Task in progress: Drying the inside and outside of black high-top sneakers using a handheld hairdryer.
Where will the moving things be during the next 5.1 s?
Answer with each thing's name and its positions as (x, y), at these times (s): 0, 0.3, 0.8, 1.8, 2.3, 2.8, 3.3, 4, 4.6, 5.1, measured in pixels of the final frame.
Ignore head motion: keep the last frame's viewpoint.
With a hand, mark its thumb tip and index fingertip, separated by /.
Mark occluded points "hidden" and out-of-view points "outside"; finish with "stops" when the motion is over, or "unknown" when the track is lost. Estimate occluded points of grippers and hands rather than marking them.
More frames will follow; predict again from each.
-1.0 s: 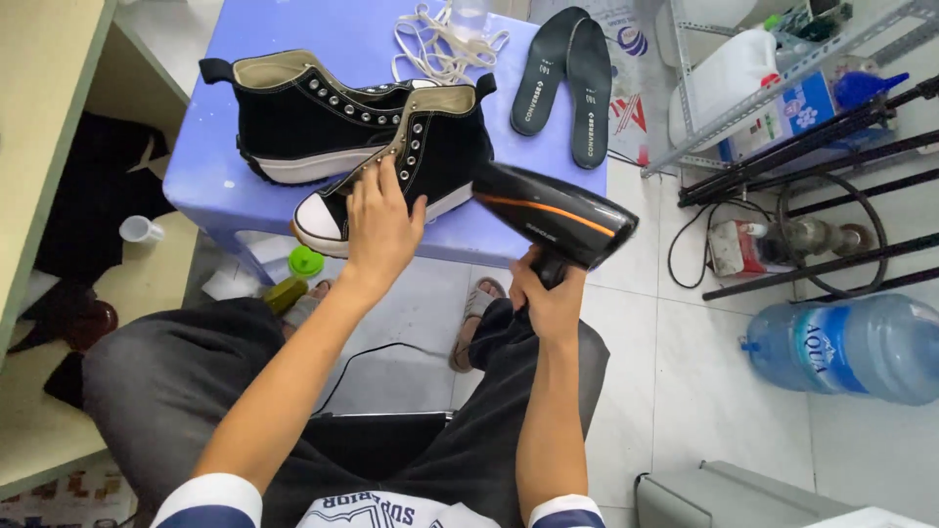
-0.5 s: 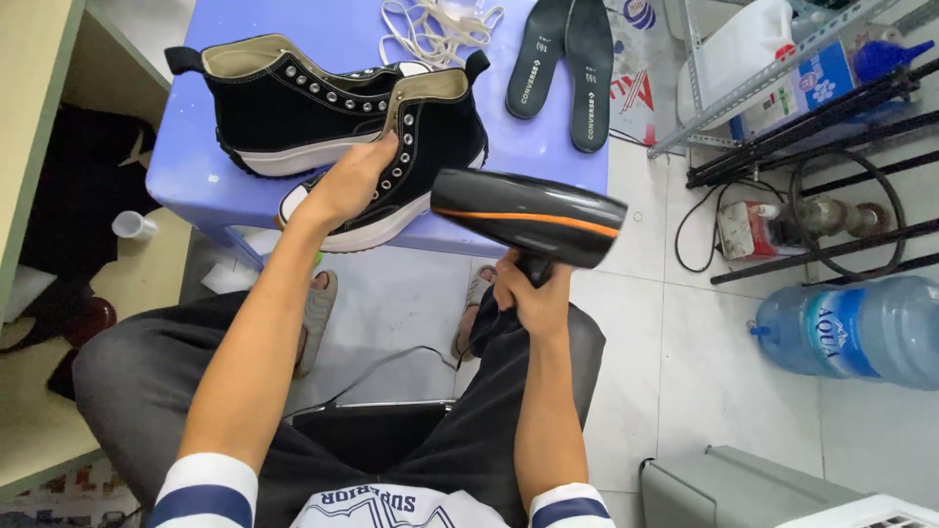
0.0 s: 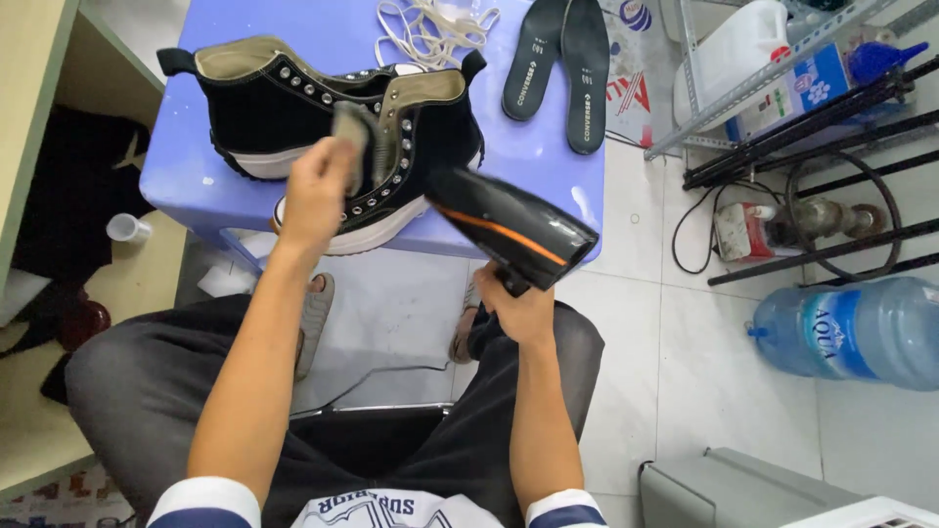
black hairdryer with orange stripe: (514, 227) (496, 225) (523, 210) (523, 213) (528, 205) (559, 194) (583, 181) (592, 238) (578, 221) (576, 225)
black high-top sneaker: (399, 161) (399, 160) (399, 161) (398, 168) (398, 162) (402, 165) (409, 172) (398, 227) (409, 196) (409, 200)
left hand: (347, 144)/(361, 152) (382, 181)/(372, 159) (395, 174)/(403, 161) (403, 159)/(409, 153) (406, 151)/(409, 150) (414, 119)/(424, 154) (422, 146)/(429, 146) (511, 176)/(467, 196) (423, 108)/(464, 137) (413, 139)/(410, 108)
right hand: (482, 271)/(480, 267) (468, 268)/(467, 284) (489, 251)/(491, 269) (492, 256)/(501, 258) (499, 256)/(507, 251) (516, 237)/(531, 234) (541, 231)/(551, 226) (564, 291)/(576, 279) (542, 270)/(554, 268) (536, 272)/(548, 263)

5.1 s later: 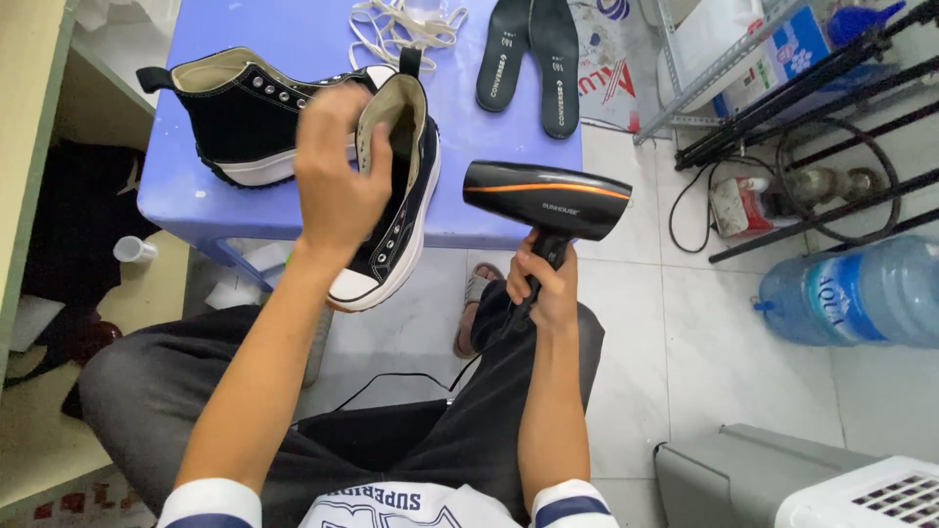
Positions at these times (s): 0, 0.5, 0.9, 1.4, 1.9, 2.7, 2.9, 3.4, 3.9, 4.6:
black hairdryer with orange stripe: (549, 201) (538, 191) (540, 196) (562, 195) (539, 158) (540, 171) (580, 184) (635, 219) (577, 223) (542, 208)
black high-top sneaker: (384, 188) (384, 181) (384, 185) (386, 177) (385, 174) (384, 182) (389, 192) (443, 202) (426, 185) (434, 153)
left hand: (383, 129)/(377, 99) (366, 125)/(374, 117) (352, 192)/(368, 162) (350, 168)/(351, 143) (401, 139)/(404, 160) (412, 191)/(414, 191) (406, 205)/(402, 221) (409, 216)/(421, 220) (387, 183)/(390, 199) (410, 186)/(399, 167)
right hand: (515, 250)/(526, 241) (505, 241)/(516, 233) (507, 246)/(518, 237) (516, 238)/(529, 233) (504, 209)/(519, 201) (510, 224)/(521, 213) (548, 235)/(558, 224) (596, 276)/(607, 254) (548, 279)/(554, 258) (514, 260)/(522, 249)

